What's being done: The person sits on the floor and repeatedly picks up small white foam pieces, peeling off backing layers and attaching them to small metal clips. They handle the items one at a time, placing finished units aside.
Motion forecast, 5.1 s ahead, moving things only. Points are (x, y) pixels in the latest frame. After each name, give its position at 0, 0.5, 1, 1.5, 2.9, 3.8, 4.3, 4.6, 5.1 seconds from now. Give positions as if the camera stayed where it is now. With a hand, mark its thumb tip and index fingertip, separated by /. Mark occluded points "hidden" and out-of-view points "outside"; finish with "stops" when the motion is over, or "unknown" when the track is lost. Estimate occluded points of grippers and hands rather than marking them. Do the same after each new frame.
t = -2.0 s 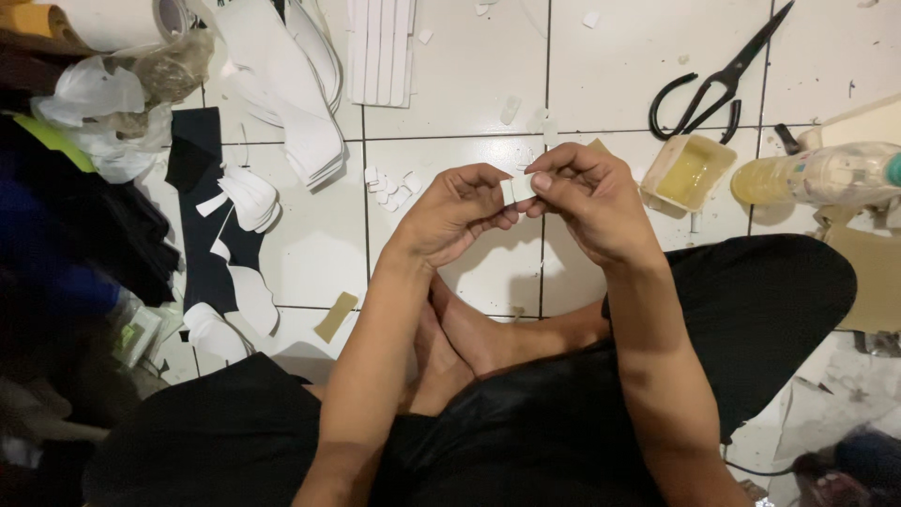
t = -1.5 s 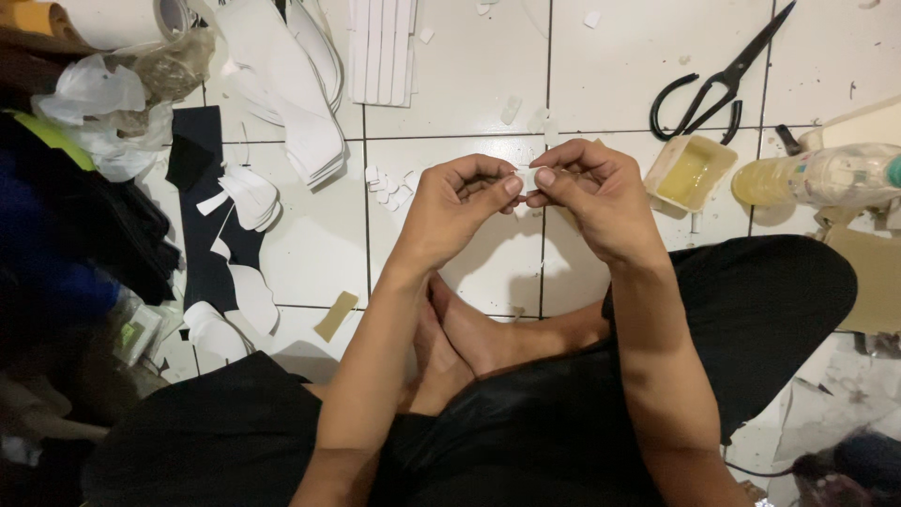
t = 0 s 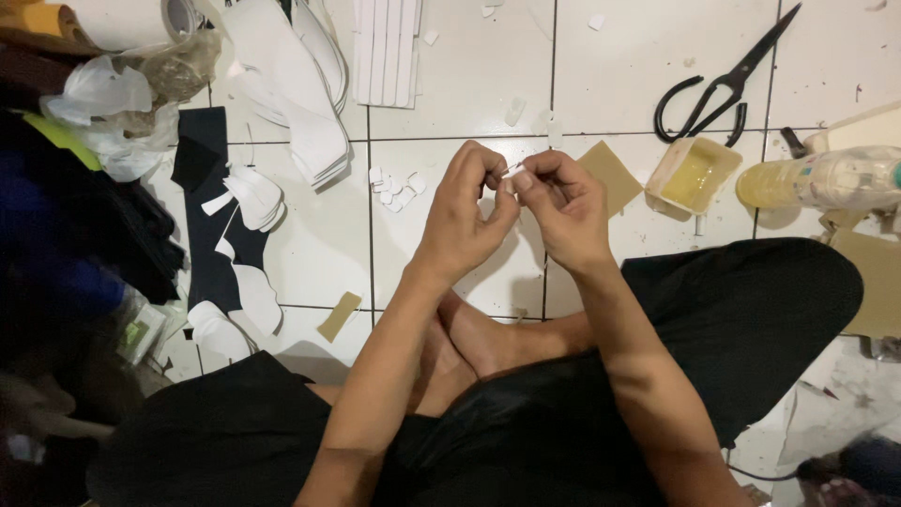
white foam strip: (512, 172) (503, 171) (515, 183) (524, 172) (517, 179) (416, 184) hidden hidden hidden
white foam strip: (515, 111) (515, 111) (515, 111) (515, 111) (515, 111) (515, 111) (515, 111) (512, 106) (549, 180)
small metal clip: (511, 186) (495, 187) hidden hidden (509, 192) (413, 190) hidden hidden hidden
left hand: (506, 183)/(505, 178) (497, 171)/(494, 164) (507, 182)/(505, 175) (512, 176)/(509, 176) (503, 180)/(505, 180) (403, 177)/(401, 169) (485, 129)/(481, 117) (504, 118)/(503, 109) (553, 186)/(544, 180)
right hand: (517, 174)/(516, 171) (497, 192)/(511, 155) (516, 182)/(518, 162) (517, 176)/(531, 147) (515, 180)/(518, 163) (560, 154)/(556, 147) (581, 146)/(577, 139) (578, 157)/(576, 151) (555, 164)/(553, 160)

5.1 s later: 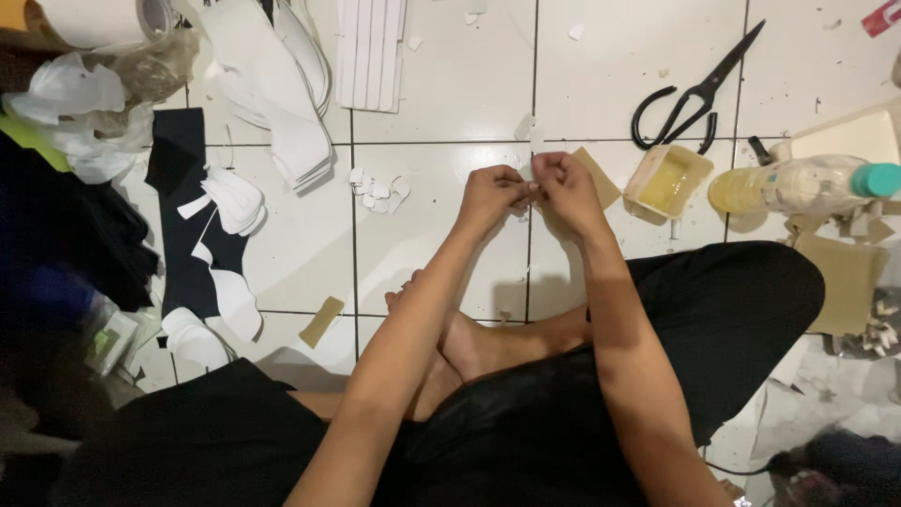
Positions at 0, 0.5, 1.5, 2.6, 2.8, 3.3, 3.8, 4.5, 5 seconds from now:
white foam strip: (532, 184) (524, 183) (503, 179) (513, 182) (516, 179) (507, 182) (506, 191) (520, 186) (519, 190)
left hand: (536, 190)/(527, 185) (500, 165)/(502, 163) (491, 171)/(490, 161) (508, 173)/(505, 162) (499, 168)/(496, 164) (485, 168)/(492, 173) (499, 189)/(488, 170) (507, 186)/(503, 182) (506, 191)/(501, 188)
right hand: (538, 169)/(535, 164) (560, 161)/(559, 150) (509, 167)/(515, 154) (514, 177)/(517, 165) (495, 191)/(500, 155) (492, 190)/(496, 162) (494, 198)/(490, 171) (514, 192)/(520, 170) (511, 195)/(516, 178)

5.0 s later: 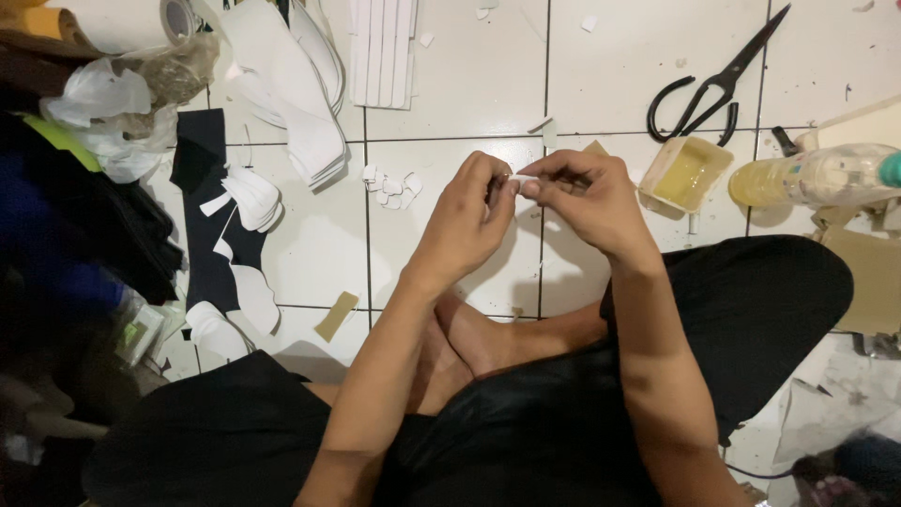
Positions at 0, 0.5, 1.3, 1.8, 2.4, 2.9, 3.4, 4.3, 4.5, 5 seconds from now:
white foam strip: (522, 183) (525, 164) (512, 166) (505, 183) (480, 195) hidden hidden hidden hidden hidden
white foam strip: (539, 124) (539, 124) (539, 124) (539, 124) (539, 124) (539, 124) (550, 118) (612, 104) (629, 102) (562, 144)
white foam strip: (549, 135) (549, 135) (549, 135) (549, 135) (549, 135) (549, 135) (550, 134) (606, 123) (509, 221) (509, 221)
small metal clip: hidden (519, 175) (502, 172) (503, 185) (472, 199) hidden hidden hidden hidden hidden
left hand: (514, 185)/(508, 182) (518, 171)/(517, 165) (497, 173)/(497, 171) (501, 182)/(502, 175) (468, 199)/(470, 195) (387, 184)/(387, 172) (508, 172)/(508, 173) (493, 111)/(503, 108) (511, 168)/(507, 146) (517, 157)/(513, 154)
right hand: (519, 189)/(524, 172) (540, 162)/(535, 158) (513, 174)/(513, 174) (512, 182)/(514, 174) (470, 201)/(494, 181) (552, 132)/(555, 111) (552, 129)/(560, 117) (613, 109)/(621, 106) (605, 122)/(628, 89) (552, 150)/(560, 138)

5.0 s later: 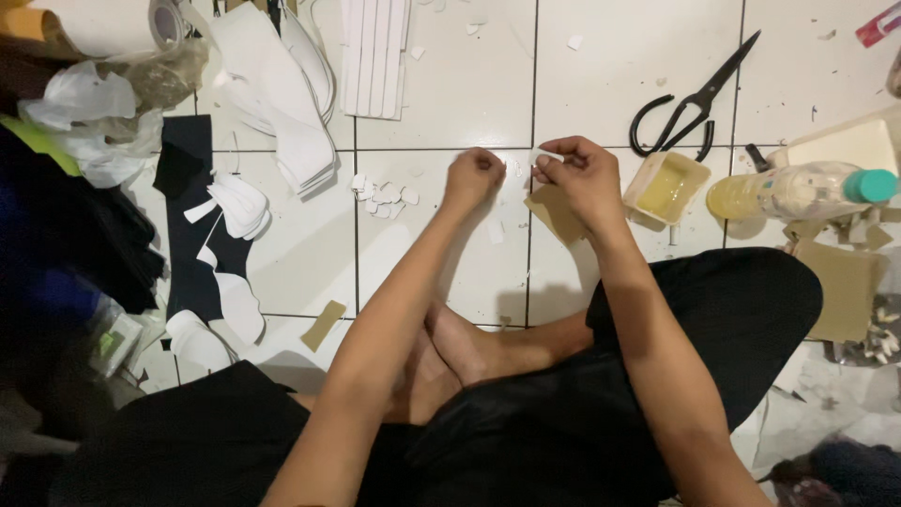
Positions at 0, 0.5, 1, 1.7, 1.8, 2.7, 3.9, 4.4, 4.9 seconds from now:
white foam strip: (549, 155) (543, 143) (529, 148) (532, 156) (529, 159) (514, 169) (525, 160) (531, 177) (509, 187)
small metal clip: (503, 165) (521, 141) (523, 150) (517, 156) (512, 159) (500, 173) (512, 171) (505, 169) (498, 166)
left hand: (505, 167)/(501, 164) (517, 143)/(518, 130) (523, 151)/(522, 136) (517, 154)/(511, 144) (512, 158)/(502, 146) (504, 176)/(503, 167) (507, 168)/(507, 163) (510, 184)/(508, 176) (501, 196)/(500, 190)
right hand: (539, 161)/(546, 150) (537, 144)/(549, 135) (531, 153)/(541, 142) (515, 170)/(518, 138) (514, 176)/(515, 146) (507, 180)/(507, 155) (520, 177)/(533, 170) (533, 194)/(550, 165) (511, 195)/(511, 184)

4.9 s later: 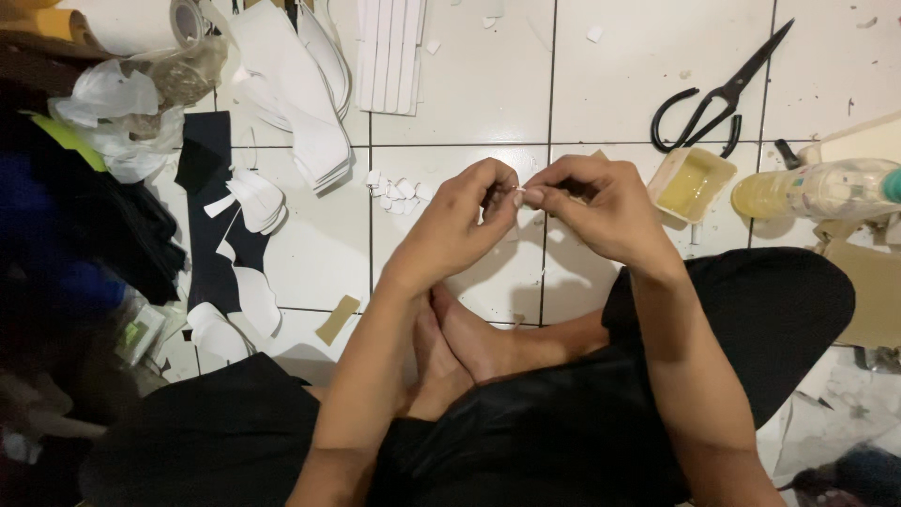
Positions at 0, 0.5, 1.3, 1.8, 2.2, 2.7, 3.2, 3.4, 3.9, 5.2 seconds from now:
white foam strip: (524, 190) (514, 163) (507, 174) (519, 167) (506, 173) (510, 170) (382, 180) (382, 190) hidden hidden
white foam strip: (511, 231) (511, 231) (511, 231) (511, 231) (511, 231) (511, 231) (511, 231) (511, 231) (576, 210) (592, 141)
small metal clip: (513, 167) (505, 164) (494, 181) (506, 170) hidden hidden hidden hidden hidden hidden
left hand: (516, 197)/(514, 191) (507, 172)/(504, 171) (495, 166)/(493, 168) (502, 169)/(503, 163) (506, 172)/(507, 169) (498, 167)/(500, 164) (368, 167)/(367, 166) (377, 188)/(381, 188) (517, 172)/(521, 150) (563, 153)/(558, 144)
right hand: (526, 197)/(526, 186) (517, 171)/(524, 161) (496, 182)/(510, 172) (504, 179)/(517, 154) (505, 170)/(515, 162) (507, 180)/(520, 149) (511, 242)/(507, 208) (512, 240)/(516, 224) (571, 214)/(565, 206) (572, 141)/(584, 133)

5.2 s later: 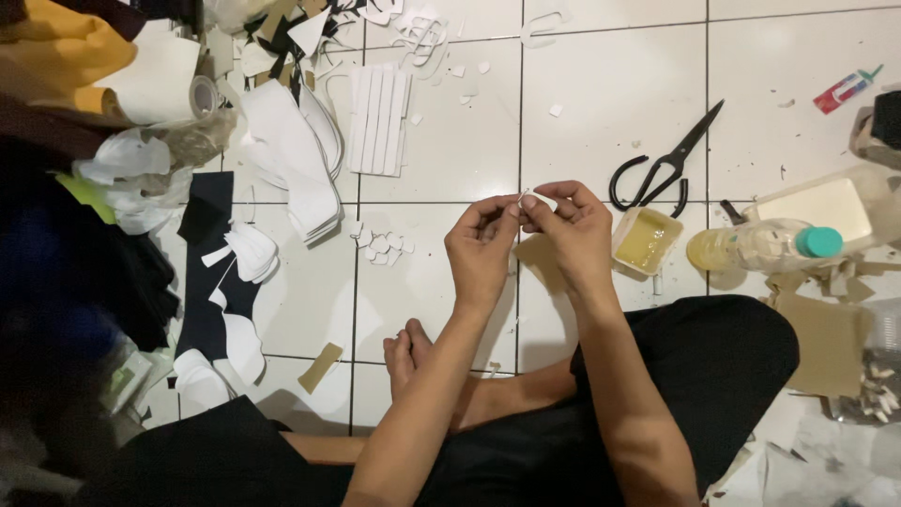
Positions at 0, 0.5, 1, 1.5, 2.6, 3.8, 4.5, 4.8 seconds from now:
white foam strip: (542, 200) (547, 203) (542, 202) (538, 203) (533, 207) (529, 208) (530, 220) (531, 228)
small metal clip: (518, 206) (520, 208) (525, 201) (522, 206) (520, 209) (517, 213) (521, 226) (523, 230)
left hand: (519, 209)/(515, 202) (519, 210)/(516, 202) (526, 215)/(522, 191) (524, 213)/(519, 202) (518, 214)/(513, 193) (514, 218)/(512, 210) (521, 227)/(519, 219) (522, 231)/(520, 223)
right hand: (526, 199)/(538, 192) (529, 193)/(538, 191) (535, 197)/(543, 193) (532, 205)/(534, 192) (524, 209)/(531, 194) (523, 225)/(529, 217) (528, 229)/(536, 228) (535, 234)/(542, 233)

